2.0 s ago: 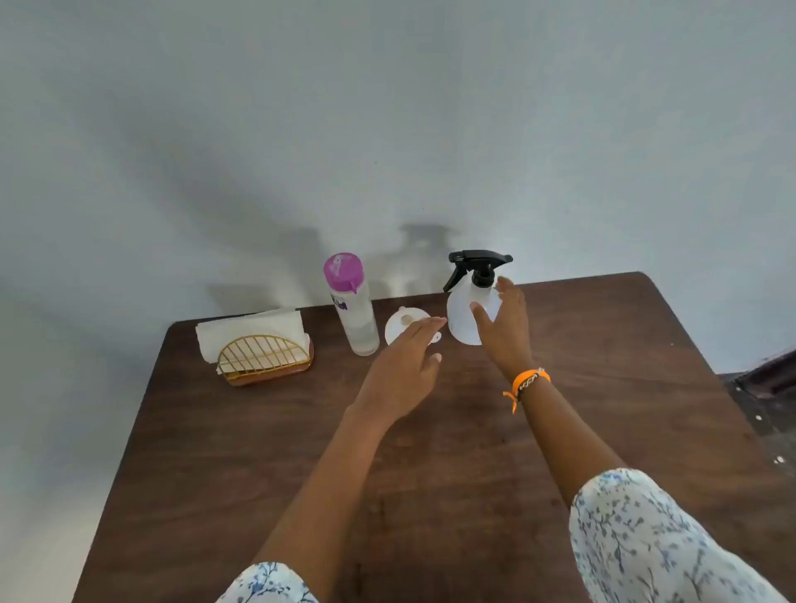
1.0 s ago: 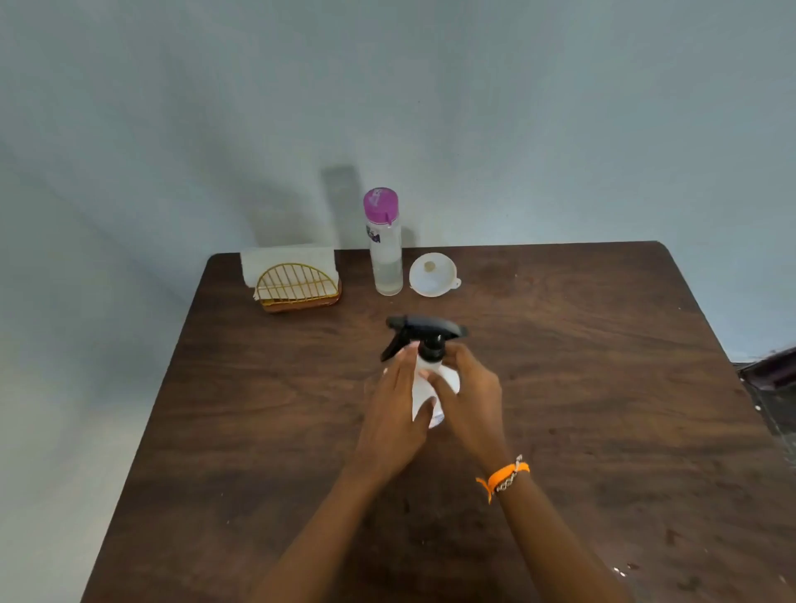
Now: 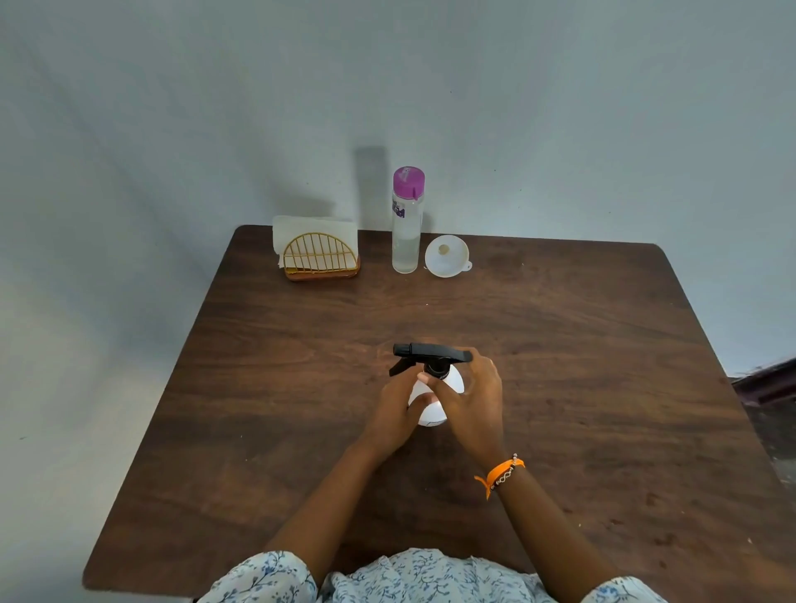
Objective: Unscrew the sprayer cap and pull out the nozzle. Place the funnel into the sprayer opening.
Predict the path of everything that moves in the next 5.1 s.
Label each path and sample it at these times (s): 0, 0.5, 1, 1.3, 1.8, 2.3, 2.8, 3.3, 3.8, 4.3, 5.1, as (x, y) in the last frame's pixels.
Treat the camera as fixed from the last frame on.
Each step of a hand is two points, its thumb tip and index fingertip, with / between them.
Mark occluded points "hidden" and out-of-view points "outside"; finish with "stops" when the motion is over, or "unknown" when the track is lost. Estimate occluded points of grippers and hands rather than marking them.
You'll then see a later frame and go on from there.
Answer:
black trigger nozzle with dip tube: (432, 357) (434, 363) (436, 361) (436, 362) (437, 361) (436, 362) (437, 341) (500, 256) (578, 209) (496, 322) (482, 362)
right hand: (420, 371)/(442, 353) (428, 388)/(435, 351) (432, 379)/(437, 354) (425, 380)/(445, 356) (429, 381)/(437, 348) (431, 381)/(432, 348) (442, 361)/(437, 326) (487, 282)/(494, 264) (564, 243)/(558, 230) (502, 339)/(503, 341) (490, 382)/(499, 379)

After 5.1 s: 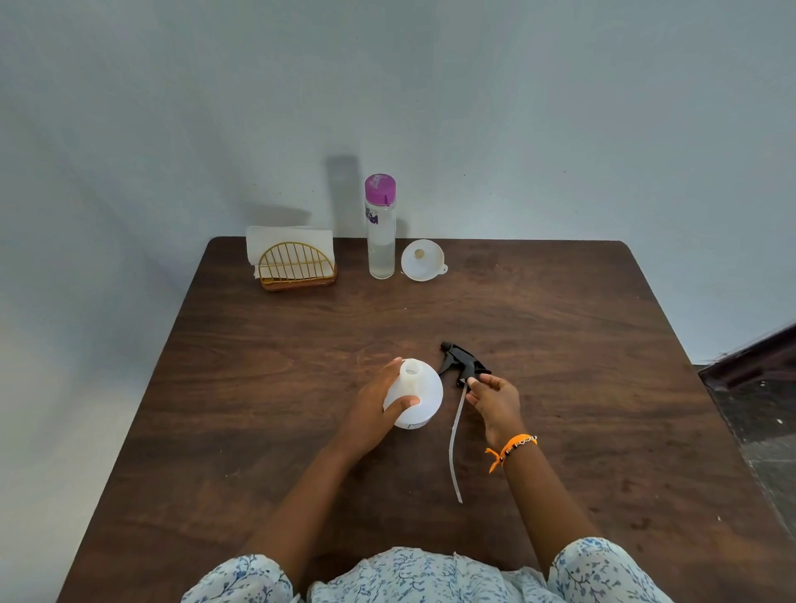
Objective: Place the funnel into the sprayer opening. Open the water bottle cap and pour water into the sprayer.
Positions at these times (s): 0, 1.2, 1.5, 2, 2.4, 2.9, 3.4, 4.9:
white plastic funnel: (423, 260) (421, 254) (420, 259) (433, 278) (443, 317) (416, 350) stops
left hand: (418, 394)/(402, 358) (404, 282)/(404, 266) (402, 280)/(404, 267) (401, 307)/(408, 298) (410, 358)/(406, 336) (422, 375)/(413, 352) (419, 376)/(409, 361) (359, 248)/(368, 228)
right hand: (469, 382)/(478, 378) (430, 267)/(432, 257) (440, 270)/(434, 261) (453, 284)/(445, 253) (465, 317)/(448, 286) (448, 333)/(423, 307) (432, 335)/(419, 307) (376, 213)/(399, 187)

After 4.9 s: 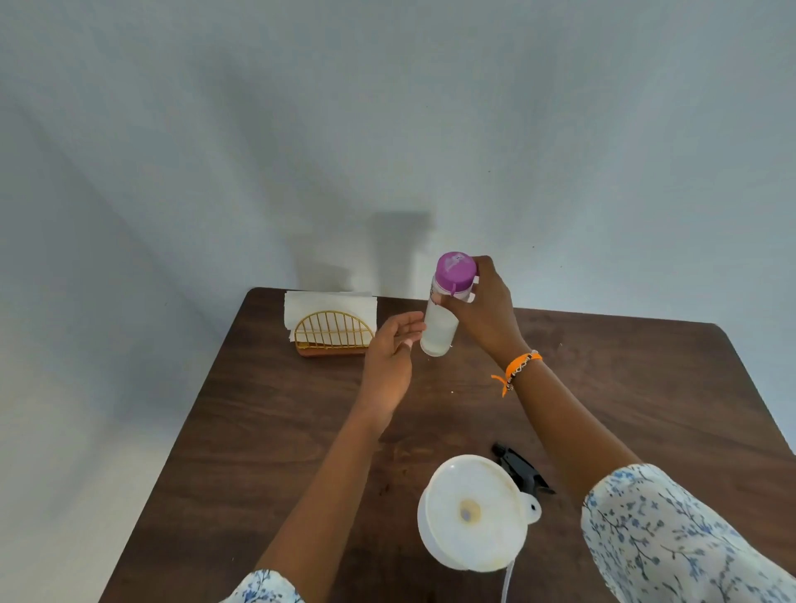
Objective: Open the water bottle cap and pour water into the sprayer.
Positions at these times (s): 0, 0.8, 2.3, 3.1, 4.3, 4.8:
tall clear water bottle: (444, 315) (514, 206) (641, 147) (629, 140) (614, 125) (622, 126)
purple bottle cap: (455, 271) outside hidden hidden hidden hidden
left hand: (409, 337)/(421, 313) (546, 310)/(488, 240) (728, 326)/(598, 184) (716, 319)/(579, 172) (701, 308)/(560, 165) (712, 315)/(569, 164)
right hand: (431, 296)/(459, 265) outside unknown

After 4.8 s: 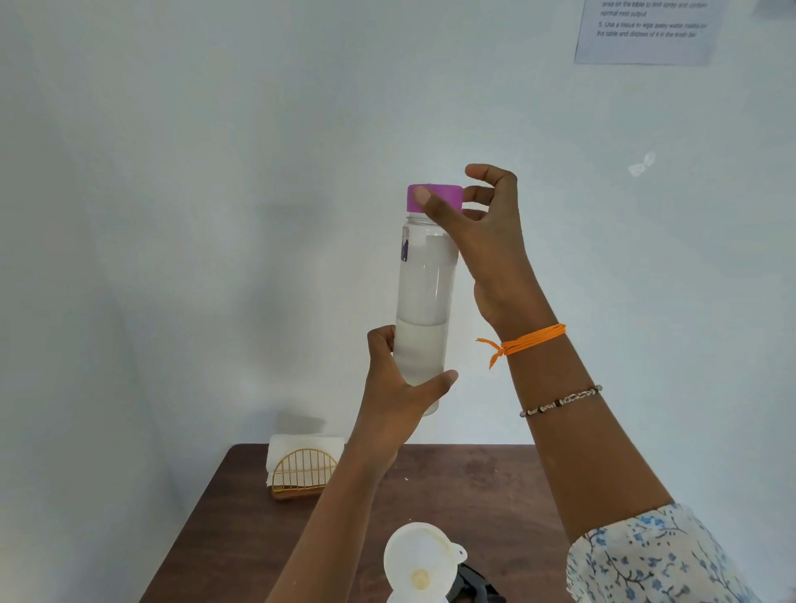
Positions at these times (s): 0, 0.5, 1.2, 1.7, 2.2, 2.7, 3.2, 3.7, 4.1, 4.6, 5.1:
tall clear water bottle: (425, 312) (429, 314) (425, 313) (433, 353) (432, 389) (430, 399) (431, 404) (449, 411) (475, 445) (484, 529) (490, 567)
purple bottle cap: (435, 199) (442, 202) (479, 217) (484, 367) (490, 551) outside stops
left hand: (457, 362)/(404, 321) (460, 362)/(410, 324) (457, 368)/(413, 334) (457, 412)/(424, 376) (460, 458)/(426, 417) (459, 470)/(424, 425) (456, 476)/(429, 432) (468, 479)/(440, 431) (473, 533)/(442, 455) outside/(400, 505) (449, 590)/(396, 515)
right hand: (416, 187)/(463, 167) (419, 193)/(459, 161) (479, 222)/(481, 186) (479, 372)/(489, 366) (476, 561)/(493, 529) outside (494, 466)/(489, 459) (424, 406)/(446, 374) (448, 442)/(466, 404) (453, 539)/(469, 479) (457, 577)/(465, 512)

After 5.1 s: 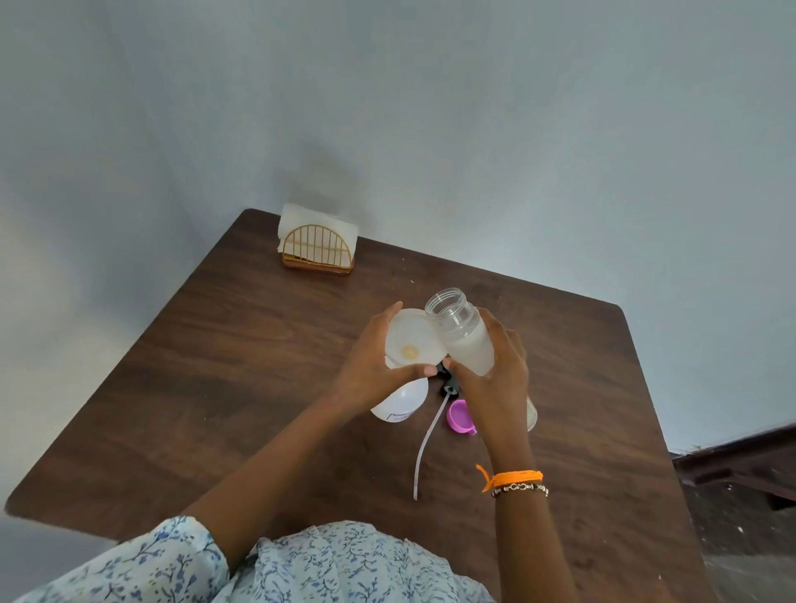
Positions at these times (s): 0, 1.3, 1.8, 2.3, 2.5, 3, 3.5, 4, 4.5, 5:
tall clear water bottle: (480, 358) (503, 373) (510, 374) stops
right hand: (446, 358)/(471, 310) (461, 367)/(479, 320) (464, 367)/(480, 322) (461, 368)/(476, 320) (459, 367)/(476, 319) stops

